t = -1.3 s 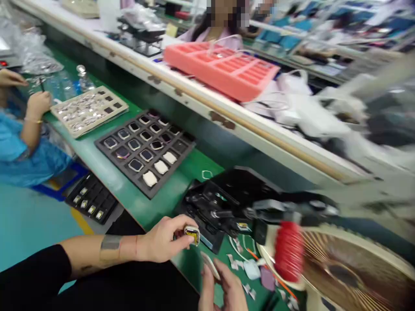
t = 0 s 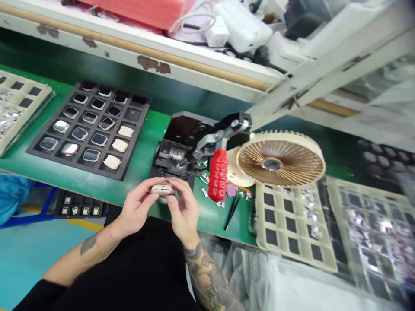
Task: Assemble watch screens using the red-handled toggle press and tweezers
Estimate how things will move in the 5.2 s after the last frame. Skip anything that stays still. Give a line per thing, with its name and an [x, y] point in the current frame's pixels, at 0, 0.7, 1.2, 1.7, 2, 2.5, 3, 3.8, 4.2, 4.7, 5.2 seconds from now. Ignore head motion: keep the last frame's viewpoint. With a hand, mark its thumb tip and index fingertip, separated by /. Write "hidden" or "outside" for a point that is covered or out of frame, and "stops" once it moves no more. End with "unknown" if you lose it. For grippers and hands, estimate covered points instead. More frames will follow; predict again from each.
red-handled toggle press lever: [218, 175] [218, 175] [218, 175] [218, 175] [218, 175] [218, 175] [218, 175] [218, 175] [218, 175] [218, 175] [320, 69]
silver watch case: [162, 187] [168, 195] [163, 186] [176, 200] [183, 206] [174, 203] [170, 198] [166, 187] [170, 189] [167, 193] [160, 212]
white watch back cover: [162, 191] [168, 194] [163, 184] [177, 198] [185, 205] [175, 202] [170, 196] [166, 186] [169, 187] [167, 192] [160, 212]
left hand: [158, 193]/[163, 180] [168, 184]/[171, 188] [164, 184]/[164, 176] [180, 202]/[179, 191] [185, 209]/[186, 201] [176, 208]/[172, 198] [171, 200]/[168, 192] [168, 188]/[169, 175] [171, 191]/[174, 177] [172, 196]/[173, 185] [162, 213]/[169, 208]
right hand: [168, 195]/[169, 182] [175, 187]/[172, 192] [213, 203]/[213, 190] [263, 233]/[261, 222] [337, 246]/[322, 238] [317, 213]/[310, 207] [349, 211]/[334, 209] [177, 193]/[175, 193] [177, 195]/[176, 195] [203, 201]/[209, 186] [236, 187]/[217, 148]

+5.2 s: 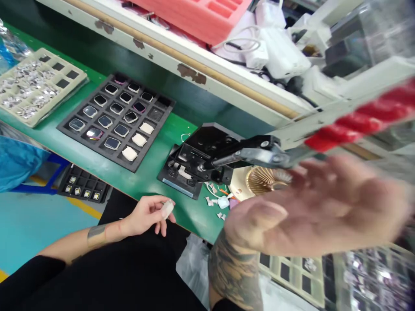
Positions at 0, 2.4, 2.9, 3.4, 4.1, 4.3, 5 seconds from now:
red-handled toggle press lever: [363, 117] hidden [242, 188] stops
black tweezers: hidden hidden hidden hidden [204, 228] [200, 222] [203, 215]
white-backed watch body: [185, 174] [150, 139] [158, 114] stops
silver watch case: [147, 96] [147, 96] [150, 94] [153, 92] [175, 194] [173, 195] [177, 197]
left hand: [171, 211]/[175, 208] [149, 142]/[151, 138] [156, 108]/[160, 106] [151, 93]/[150, 93] [180, 197]/[179, 186] [178, 201]/[179, 187] [179, 201]/[182, 187]

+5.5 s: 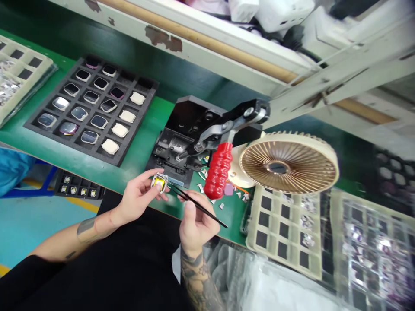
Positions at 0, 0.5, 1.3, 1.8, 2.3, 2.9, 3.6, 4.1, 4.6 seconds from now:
black tweezers: [197, 206] [270, 199] [229, 207] stops
silver watch case: [160, 183] [161, 179] [189, 201] [188, 203] [187, 203] [168, 191] [141, 189] [196, 208] [202, 212]
left hand: [163, 185]/[164, 170] [156, 179]/[156, 166] [177, 198]/[177, 189] [179, 200]/[177, 191] [177, 200]/[174, 193] [167, 191]/[170, 190] [156, 189]/[147, 199] [184, 204]/[177, 192] [190, 206]/[188, 181]
right hand: [186, 200]/[187, 194] [249, 195]/[243, 200] [247, 237]/[255, 227] [321, 249]/[320, 244] [337, 277]/[327, 258] [180, 191]/[176, 187] [150, 198]/[150, 181] [296, 303]/[305, 292] outside

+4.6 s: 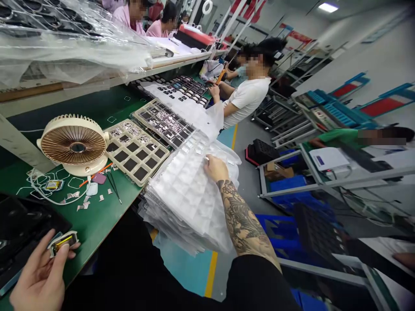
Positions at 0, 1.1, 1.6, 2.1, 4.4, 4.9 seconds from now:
silver watch case: [64, 243] [4, 288] [1, 292] outside hidden hidden
white watch back cover: [207, 157] [8, 289] outside outside hidden hidden
left hand: [70, 243]/[52, 231] outside/[1, 278] outside/[1, 274] outside/[0, 309] outside outside
right hand: [209, 164]/[206, 157] [25, 279]/[9, 269] [21, 258]/[23, 237] unknown

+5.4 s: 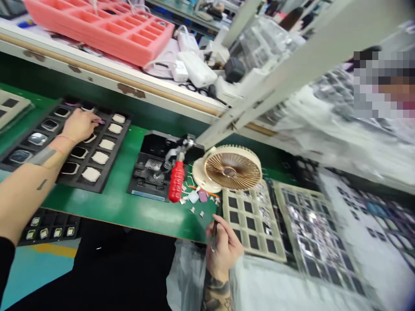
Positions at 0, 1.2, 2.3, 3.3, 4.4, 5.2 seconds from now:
black tweezers: [215, 235] [176, 211] [216, 163] [206, 218] stops
purple watch case: [98, 121] [144, 200] [143, 194] [165, 213] [154, 200] [151, 199]
white watch back cover: hidden hidden hidden outside [161, 209] [150, 203]
left hand: [103, 121]/[99, 120] [146, 204]/[150, 189] [144, 197]/[144, 186] [170, 219]/[169, 205] [154, 202]/[159, 189] [149, 201]/[155, 195]
right hand: [217, 224]/[212, 214] [162, 204]/[160, 202] [213, 166]/[210, 165] outside/[327, 307] [162, 218]/[162, 206] [158, 202]/[155, 199]

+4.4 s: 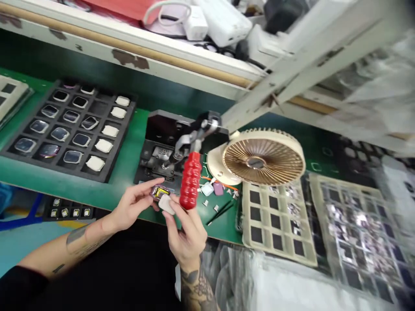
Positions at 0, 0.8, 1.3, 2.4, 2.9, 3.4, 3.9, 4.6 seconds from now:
purple watch case: [160, 194] [156, 192] [158, 201] [162, 200] [164, 205] [166, 201] [165, 195] [174, 197]
white watch back cover: [167, 205] [155, 197] [162, 202] hidden [188, 203] hidden hidden [224, 201]
purple watch back cover: [218, 188] [218, 188] [218, 188] [218, 188] [218, 188] [218, 188] [217, 187] [201, 200]
left hand: [159, 196]/[166, 181] [154, 195]/[161, 188] [155, 205]/[160, 190] [158, 204]/[169, 194] [162, 205]/[169, 193] [170, 204]/[172, 190] [167, 199]/[168, 184] [171, 200]/[172, 189]
right hand: [168, 213]/[168, 202] [164, 196]/[161, 192] [159, 207]/[160, 196] [166, 208]/[164, 192] [190, 204]/[191, 194] [233, 203]/[228, 198] [217, 193]/[220, 186] [202, 206]/[201, 198]

